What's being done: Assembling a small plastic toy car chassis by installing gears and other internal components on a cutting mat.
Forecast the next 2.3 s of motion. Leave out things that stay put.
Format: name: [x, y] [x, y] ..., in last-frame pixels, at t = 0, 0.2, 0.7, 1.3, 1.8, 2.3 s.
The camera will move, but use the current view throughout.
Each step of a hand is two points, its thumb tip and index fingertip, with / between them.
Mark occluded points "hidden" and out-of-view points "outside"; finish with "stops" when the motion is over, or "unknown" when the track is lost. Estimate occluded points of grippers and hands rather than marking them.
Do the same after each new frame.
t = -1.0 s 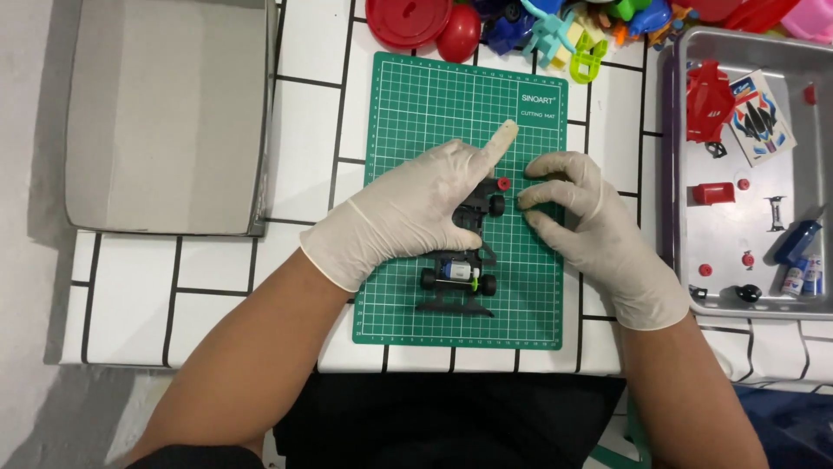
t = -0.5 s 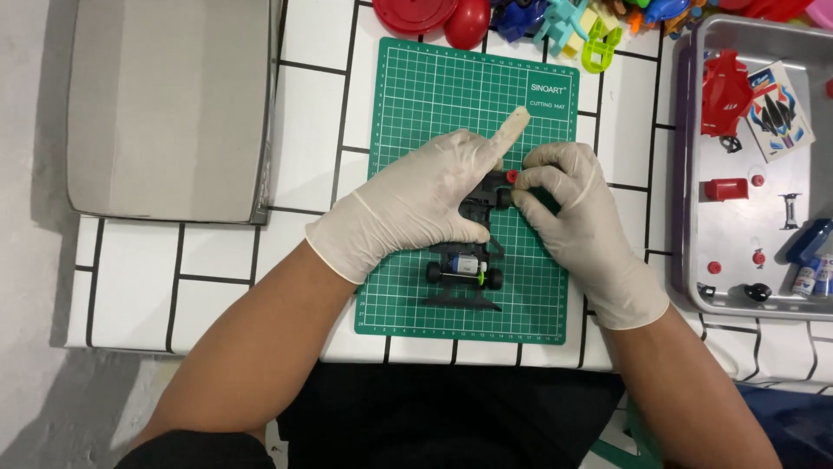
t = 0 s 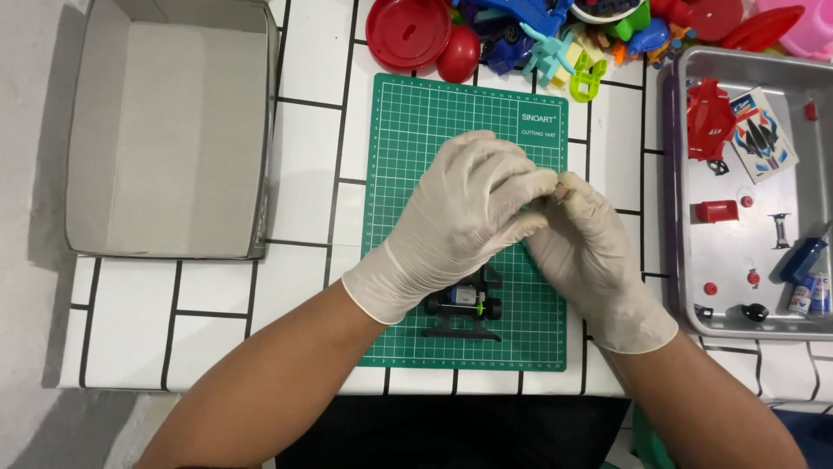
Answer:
tiny metal screw: [560, 190] [560, 189] [559, 187] [557, 190] [540, 195] [507, 191]
left hand: [550, 204]/[551, 175] [553, 190]/[553, 181] [557, 189]/[559, 178] [554, 185]/[553, 189] [536, 187]/[534, 169] [486, 277]/[501, 194]
right hand: [568, 196]/[552, 190] [567, 197]/[549, 191] [568, 201]/[554, 189] [553, 213]/[556, 198] [546, 199]/[548, 192] [517, 202]/[509, 197]

